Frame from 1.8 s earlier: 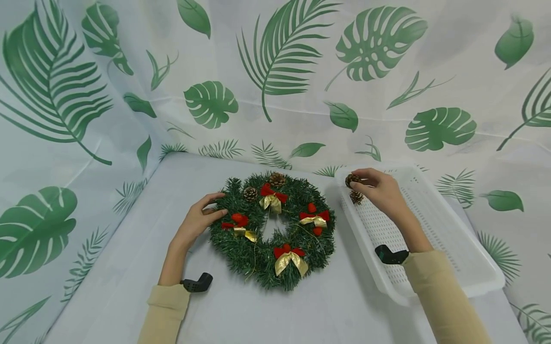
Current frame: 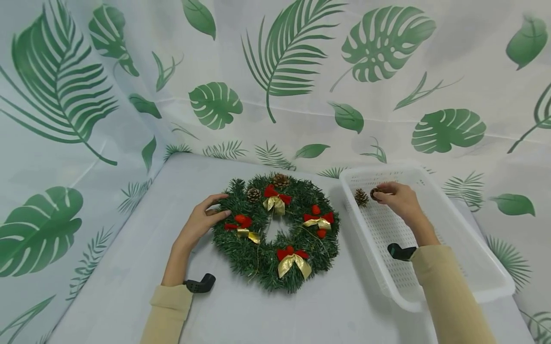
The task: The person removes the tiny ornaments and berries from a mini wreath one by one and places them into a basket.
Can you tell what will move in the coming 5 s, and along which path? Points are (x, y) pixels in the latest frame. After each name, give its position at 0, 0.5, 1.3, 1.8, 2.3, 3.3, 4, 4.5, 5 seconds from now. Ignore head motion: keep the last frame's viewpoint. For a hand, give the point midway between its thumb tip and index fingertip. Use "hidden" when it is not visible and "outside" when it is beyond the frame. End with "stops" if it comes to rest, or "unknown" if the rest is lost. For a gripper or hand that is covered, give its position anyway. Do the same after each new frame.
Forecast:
right hand: (384, 190) (382, 191) (379, 192) (379, 195) (381, 195) (381, 185) (369, 172) (359, 169) (345, 167)

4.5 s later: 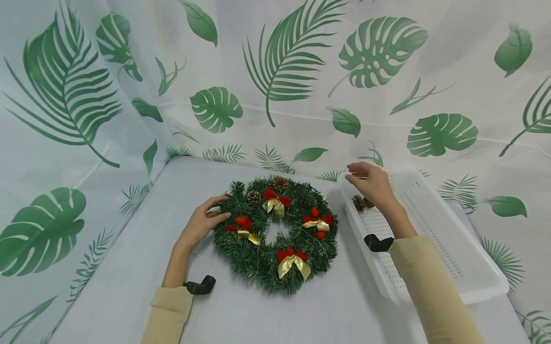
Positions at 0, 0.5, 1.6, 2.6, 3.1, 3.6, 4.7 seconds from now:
small golden-brown pine cone: (280, 183) (280, 183) (280, 183) (284, 181) (283, 180) (285, 179) (300, 175)
right hand: (356, 171) (342, 170) (304, 174) (287, 180) (287, 182) (288, 181) (307, 176)

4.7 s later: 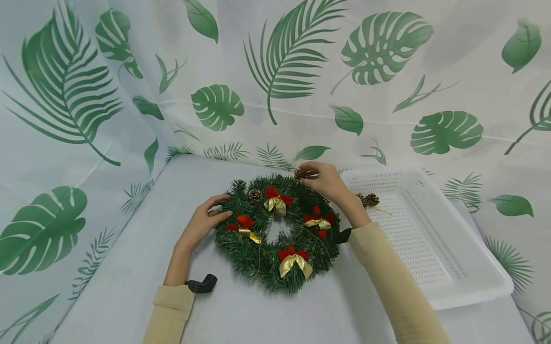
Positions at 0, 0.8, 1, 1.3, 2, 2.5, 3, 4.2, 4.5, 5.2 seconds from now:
small golden-brown pine cone: (302, 174) (319, 173) (325, 174) (337, 175) (360, 177) (378, 183) (389, 190) (385, 196) stops
right hand: (308, 174) (327, 174) (333, 173) (345, 173) (368, 175) (387, 181) (397, 188) (392, 194) stops

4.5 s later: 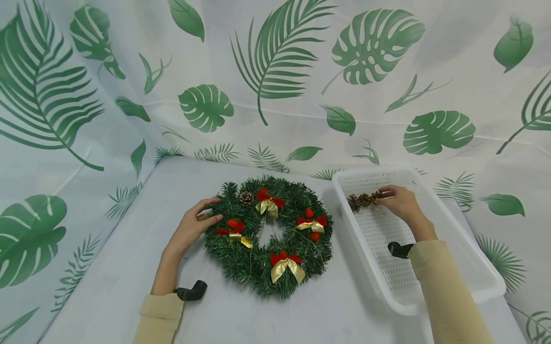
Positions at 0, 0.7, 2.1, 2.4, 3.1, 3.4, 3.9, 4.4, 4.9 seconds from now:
right hand: (386, 195) (389, 197) (375, 186) (371, 184) (351, 184) (339, 185) (321, 185) (303, 186) (285, 187)

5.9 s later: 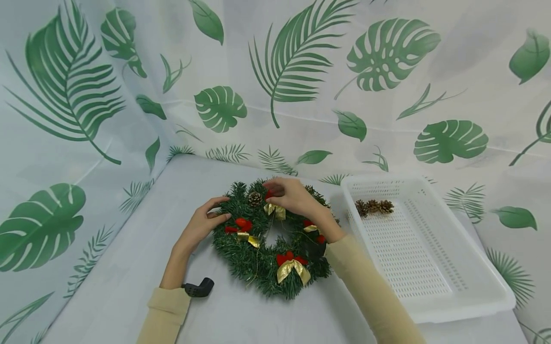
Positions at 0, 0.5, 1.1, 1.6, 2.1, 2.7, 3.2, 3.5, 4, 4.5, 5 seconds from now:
small white-tipped pine cone: (255, 199) (255, 199) (254, 196) (255, 197) (264, 195) (279, 192) (296, 190) (310, 188) (330, 189) (354, 193) (371, 201)
right hand: (274, 193) (267, 193) (260, 197) (261, 196) (271, 194) (287, 190) (307, 186) (319, 186) (341, 188) (366, 189) (382, 196)

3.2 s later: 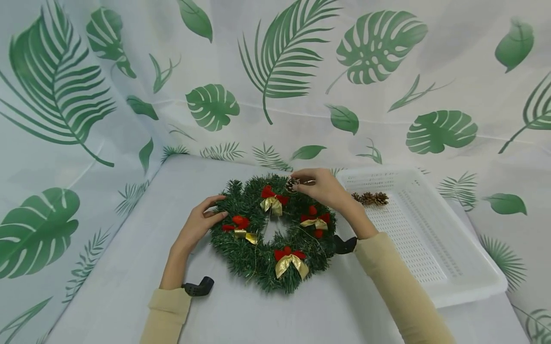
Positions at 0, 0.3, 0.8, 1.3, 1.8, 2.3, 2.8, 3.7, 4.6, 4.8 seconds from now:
small white-tipped pine cone: (291, 185) (304, 183) (324, 184) (348, 187) (365, 194) (365, 202) (363, 210) stops
right hand: (301, 182) (314, 181) (335, 182) (360, 183) (376, 189) (377, 200) (373, 208) (370, 209) (373, 207) (374, 207)

